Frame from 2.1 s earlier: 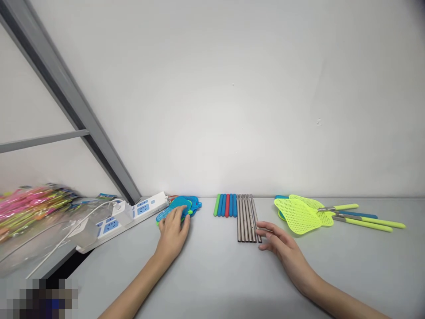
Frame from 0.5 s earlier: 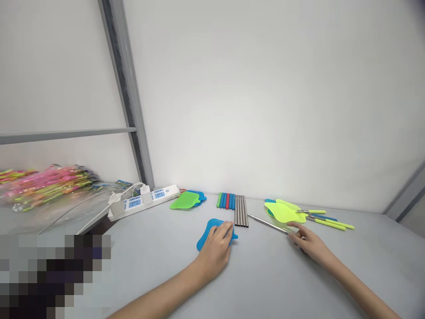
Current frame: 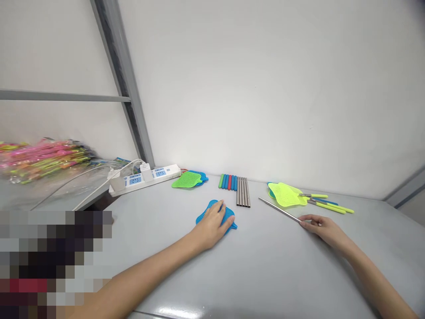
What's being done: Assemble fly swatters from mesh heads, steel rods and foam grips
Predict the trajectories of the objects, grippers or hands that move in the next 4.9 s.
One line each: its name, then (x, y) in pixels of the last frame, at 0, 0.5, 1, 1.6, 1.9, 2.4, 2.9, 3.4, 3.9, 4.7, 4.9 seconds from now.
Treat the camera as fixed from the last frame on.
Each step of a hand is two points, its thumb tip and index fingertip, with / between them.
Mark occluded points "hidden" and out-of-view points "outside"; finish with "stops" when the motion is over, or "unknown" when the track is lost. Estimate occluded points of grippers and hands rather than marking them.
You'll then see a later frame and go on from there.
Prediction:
blue mesh swatter head: (214, 215) (214, 217) (217, 218) (221, 219) (221, 219) (228, 224) (230, 224) (226, 227) (229, 226) (227, 218) (228, 217)
steel rod: (286, 213) (277, 224) (267, 225) (268, 226) (270, 225) (282, 245) (280, 235) (287, 225) (286, 229) (275, 230) (276, 230)
left hand: (233, 219)/(229, 208) (229, 215)/(225, 206) (229, 215)/(225, 208) (223, 203)/(223, 205) (218, 200)/(214, 193) (230, 212)/(227, 204) (240, 241)/(238, 215) (239, 248)/(235, 216) (242, 242)/(240, 219) (244, 236)/(245, 220) (243, 236)/(247, 224)
right hand: (301, 221)/(299, 221) (297, 228)/(294, 228) (288, 227)/(283, 226) (288, 225)/(286, 228) (289, 223)/(288, 229) (293, 220)/(287, 226) (284, 237)/(276, 231) (289, 225)/(288, 226) (286, 228)/(285, 230) (276, 230)/(274, 232) (276, 230)/(275, 232)

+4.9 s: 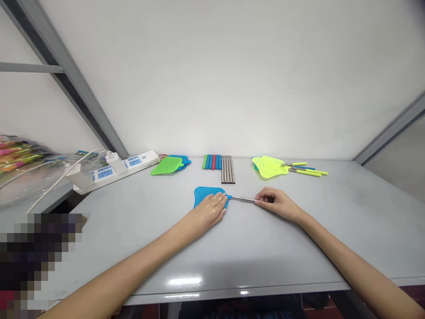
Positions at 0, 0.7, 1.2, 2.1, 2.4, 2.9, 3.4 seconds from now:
blue mesh swatter head: (211, 198) (215, 203) (217, 206) (221, 210) (222, 204) stops
steel rod: (258, 202) (262, 207) (263, 208) (265, 208) (268, 202) (264, 207) (269, 217)
left hand: (226, 213)/(230, 201) (223, 218)/(237, 214) (228, 221)/(238, 214) (229, 214)/(229, 192) (208, 186)/(203, 177) (216, 196)/(223, 197) (220, 197)/(224, 202)
right hand: (257, 202)/(256, 204) (261, 206)/(263, 210) (259, 206)/(263, 211) (262, 207)/(260, 209) (265, 201)/(263, 204) (259, 207)/(263, 217) (260, 216)/(259, 225)

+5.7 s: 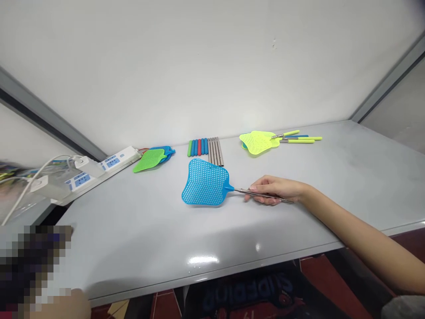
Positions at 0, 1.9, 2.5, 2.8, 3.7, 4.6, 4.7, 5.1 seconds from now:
blue mesh swatter head: (206, 183) (207, 183) (205, 185) (205, 186) (207, 183) (189, 178) stops
steel rod: (264, 196) (263, 197) (263, 198) (263, 198) (264, 198) (229, 177) stops
right hand: (251, 189)/(247, 202) (247, 193)/(244, 204) (248, 192)/(244, 203) (248, 193)/(244, 203) (248, 191)/(245, 204) (211, 178)/(215, 186) stops

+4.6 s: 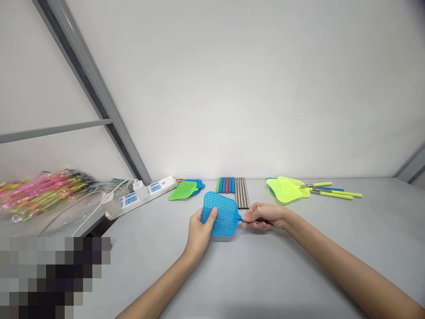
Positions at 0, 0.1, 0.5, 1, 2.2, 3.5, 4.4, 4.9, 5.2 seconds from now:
steel rod: (260, 222) (262, 223) (262, 223) (260, 224) (272, 227) (275, 225) (273, 229) stops
left hand: (218, 208)/(218, 211) (219, 210)/(220, 213) (220, 208)/(220, 212) (221, 208)/(221, 214) (220, 207)/(221, 212) (222, 209)/(223, 210) (223, 212)/(214, 196) (234, 227)/(225, 201) (233, 228)/(228, 205)
right hand: (242, 219)/(245, 228) (243, 220)/(246, 229) (243, 220)/(246, 229) (242, 215)/(245, 230) (250, 225)/(246, 228) (258, 225)/(263, 224) (253, 226)/(261, 225) (253, 228)/(260, 228) (252, 228)/(258, 228)

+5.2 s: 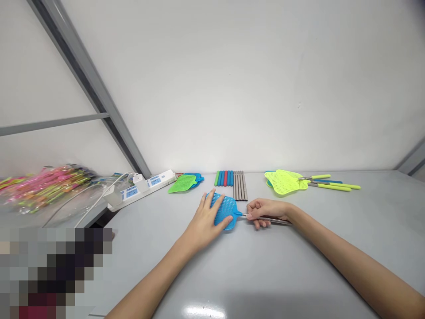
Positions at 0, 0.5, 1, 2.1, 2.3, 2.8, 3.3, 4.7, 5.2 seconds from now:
blue mesh swatter head: (221, 212) (221, 213) (220, 213) (220, 214) (220, 213) (222, 214) (220, 212) (214, 205) (217, 195)
steel rod: (267, 219) (267, 220) (266, 222) (264, 222) (264, 221) (265, 222) (265, 222) (263, 230) (269, 227)
right hand: (248, 219)/(254, 219) (248, 218)/(254, 220) (243, 219)/(253, 221) (243, 218)/(252, 221) (242, 218)/(252, 221) (243, 218)/(252, 221) (243, 218)/(251, 221) (237, 216)/(238, 225) (238, 207)/(240, 217)

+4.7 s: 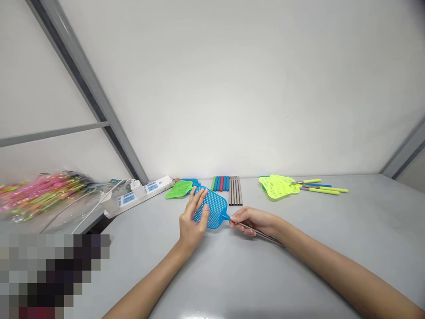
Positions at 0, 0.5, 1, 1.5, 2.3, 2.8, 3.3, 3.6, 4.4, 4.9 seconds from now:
blue mesh swatter head: (210, 208) (213, 199) (228, 175) (265, 167) (274, 169) (275, 168) (268, 172) (278, 175) (289, 185) (290, 189)
steel rod: (256, 232) (261, 228) (256, 227) (248, 210) (249, 206) (249, 207) (249, 219) (244, 204) (242, 205) (240, 209)
left hand: (208, 206)/(205, 188) (214, 206)/(215, 189) (234, 229)/(241, 211) (240, 239)/(246, 214) (237, 235)/(248, 230) (240, 237)/(249, 233) (248, 259)/(255, 235) (231, 225)/(237, 206) (226, 217)/(235, 209) (229, 217)/(234, 210)
right hand: (232, 218)/(233, 227) (233, 210)/(235, 220) (238, 192)/(237, 199) (252, 181)/(254, 185) (263, 173)/(257, 177) (266, 169)/(252, 184) (259, 174)/(249, 191) (261, 175)/(253, 190) (243, 193)/(239, 205) (239, 197)/(236, 211)

